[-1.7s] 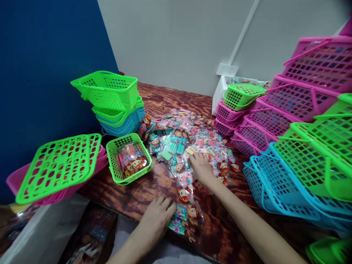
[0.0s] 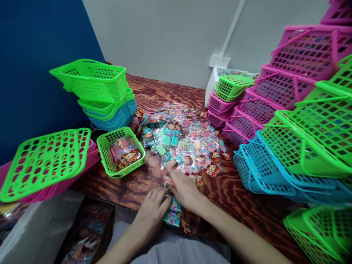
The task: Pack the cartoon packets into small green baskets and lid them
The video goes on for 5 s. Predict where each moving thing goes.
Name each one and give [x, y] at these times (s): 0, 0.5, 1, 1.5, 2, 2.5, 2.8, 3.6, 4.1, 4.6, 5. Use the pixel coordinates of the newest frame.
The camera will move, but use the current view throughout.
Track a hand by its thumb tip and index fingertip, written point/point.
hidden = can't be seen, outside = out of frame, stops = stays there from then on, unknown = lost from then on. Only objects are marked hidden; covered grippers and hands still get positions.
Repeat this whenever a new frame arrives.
pink cartoon packet: [169, 183] [176, 194] hidden hidden hidden hidden hidden hidden hidden hidden hidden
bunch of multicolored cartoon packets: hidden [174, 162] [176, 160] [175, 173] [186, 173] [188, 176] [189, 173] [185, 167] [182, 189] [186, 190] [190, 186]
left hand: [164, 206]/[172, 198] [161, 206]/[173, 199] [159, 201]/[168, 190] [154, 201]/[166, 187] [158, 207]/[168, 196] [157, 208]/[168, 194] [158, 207]/[168, 193] [160, 207]/[168, 194] [159, 210]/[172, 198] [164, 210]/[176, 200] [164, 209]/[177, 197]
right hand: [175, 184]/[166, 166] [184, 166]/[190, 154] [191, 161]/[183, 151] [183, 171]/[178, 167] [189, 178]/[190, 177] [195, 180]/[193, 167] [193, 176]/[193, 174] [190, 173]/[187, 151] [193, 196]/[181, 174] [194, 197]/[185, 175] [195, 191]/[189, 176]

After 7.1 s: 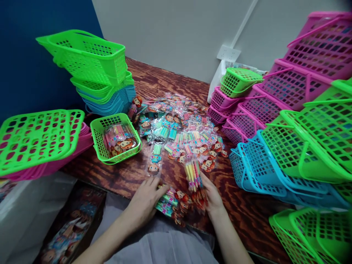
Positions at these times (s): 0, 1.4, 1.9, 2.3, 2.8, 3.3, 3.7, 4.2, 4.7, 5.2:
bunch of multicolored cartoon packets: [195, 183] [182, 178] [183, 182] [184, 183] [183, 182] [184, 181] [186, 185] [190, 188] stops
left hand: [156, 199]/[169, 188] [164, 202]/[178, 192] [162, 203]/[176, 195] [162, 202]/[177, 193] [162, 202]/[177, 192] [162, 203]/[176, 194] [171, 191]/[189, 179] [175, 196]/[184, 184] [171, 201]/[182, 184] [171, 200]/[182, 185]
right hand: [197, 177]/[196, 169] [188, 182]/[185, 170] [190, 196]/[190, 168] [191, 196]/[192, 168] [191, 190]/[192, 168] [192, 191]/[190, 171] [195, 191]/[180, 184] [191, 155]/[192, 149] [192, 144]/[193, 145] [195, 145]/[194, 143]

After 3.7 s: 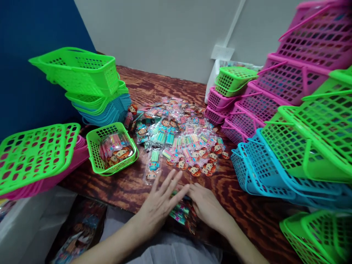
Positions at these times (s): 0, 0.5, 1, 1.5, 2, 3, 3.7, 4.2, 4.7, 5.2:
pastel cartoon packet: hidden [197, 144] [193, 141] [193, 147] [184, 184] [185, 195] hidden hidden hidden hidden
green cartoon packet: [153, 165] [153, 165] [153, 165] [153, 165] [153, 165] [153, 165] [149, 164] [175, 190] [180, 194] hidden
pink cartoon packet: hidden hidden hidden hidden hidden hidden hidden hidden [212, 145] [170, 184]
left hand: [169, 201]/[188, 187] [174, 206]/[183, 192] [170, 211]/[182, 191] [171, 210]/[182, 192] [171, 208]/[182, 194] [168, 212]/[180, 195] [166, 216]/[178, 192] [166, 216]/[176, 197] [165, 218]/[176, 198] [164, 211]/[178, 193]
right hand: [195, 199]/[180, 192] [190, 160]/[190, 154] [190, 148]/[191, 148] [193, 149]/[192, 146] [189, 187]/[183, 170] [174, 166]/[175, 159] [149, 166]/[148, 161] [176, 193]/[169, 181] [213, 145]/[213, 142] [176, 190]/[169, 184]

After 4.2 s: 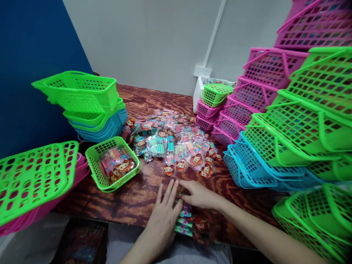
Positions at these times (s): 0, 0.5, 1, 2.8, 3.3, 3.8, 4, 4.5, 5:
large stack of cartoon packets: [190, 222] [190, 222] [190, 222] [105, 157] [104, 164] [96, 166] [98, 160] [108, 163] [114, 161]
pink cartoon packet: hidden [207, 149] [177, 189] hidden hidden hidden hidden hidden hidden
left hand: [177, 223]/[183, 202] [176, 225]/[184, 203] [175, 217]/[186, 197] [115, 159]/[119, 152] [111, 155]/[120, 153] unknown
right hand: [184, 197]/[175, 187] [208, 149]/[207, 146] [184, 193]/[175, 190] [128, 149]/[127, 143] [122, 157]/[119, 155] [105, 164]/[95, 157] [107, 164]/[101, 155] [117, 158]/[110, 155] [122, 160]/[119, 152]

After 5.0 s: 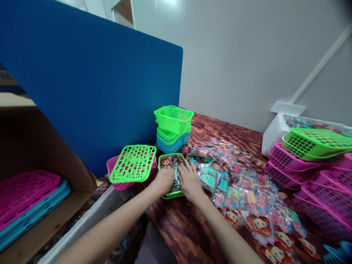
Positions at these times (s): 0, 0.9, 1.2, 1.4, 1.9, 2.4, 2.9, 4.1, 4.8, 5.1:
bunch of teal cartoon packets: hidden [219, 175] [219, 175] [219, 175] [217, 192] [214, 232] [202, 226] [203, 247] [202, 255] [202, 255]
pastel cartoon packets: hidden hidden hidden hidden hidden [227, 213] [227, 213] [227, 213] [213, 215] [228, 211]
left hand: [177, 174]/[177, 174] [171, 173]/[175, 169] [192, 179]/[194, 174] [215, 183]/[213, 171] [216, 192]/[214, 185] [207, 237]/[217, 219] [194, 229]/[192, 201] [192, 234]/[199, 238] [188, 237]/[195, 244] [186, 237]/[194, 244]
right hand: [179, 174]/[177, 166] [199, 189]/[196, 177] [246, 199]/[240, 193] [231, 182]/[231, 176] [220, 197]/[227, 189] [227, 245]/[217, 219] [220, 242]/[212, 225] [232, 224]/[231, 229] [210, 224]/[214, 198] [223, 213]/[227, 209]

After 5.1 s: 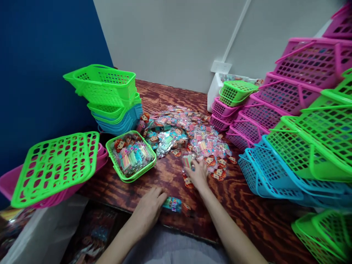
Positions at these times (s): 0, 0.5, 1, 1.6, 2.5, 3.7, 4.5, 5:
pastel cartoon packets: [189, 165] [178, 180] [178, 194] [186, 200] [185, 194] stops
yellow and pink cartoon packet: hidden hidden hidden hidden hidden hidden [204, 161] [192, 174]
left hand: [160, 202]/[168, 203] [162, 201]/[170, 198] [158, 208]/[168, 201] [171, 200]/[178, 197] [172, 200]/[178, 196] [171, 201]/[178, 196] [168, 201]/[178, 184] [170, 204]/[179, 189]
right hand: [187, 168]/[189, 163] [184, 185]/[180, 166] [191, 209]/[178, 190] [190, 200]/[184, 198] [205, 156]/[204, 152] unknown

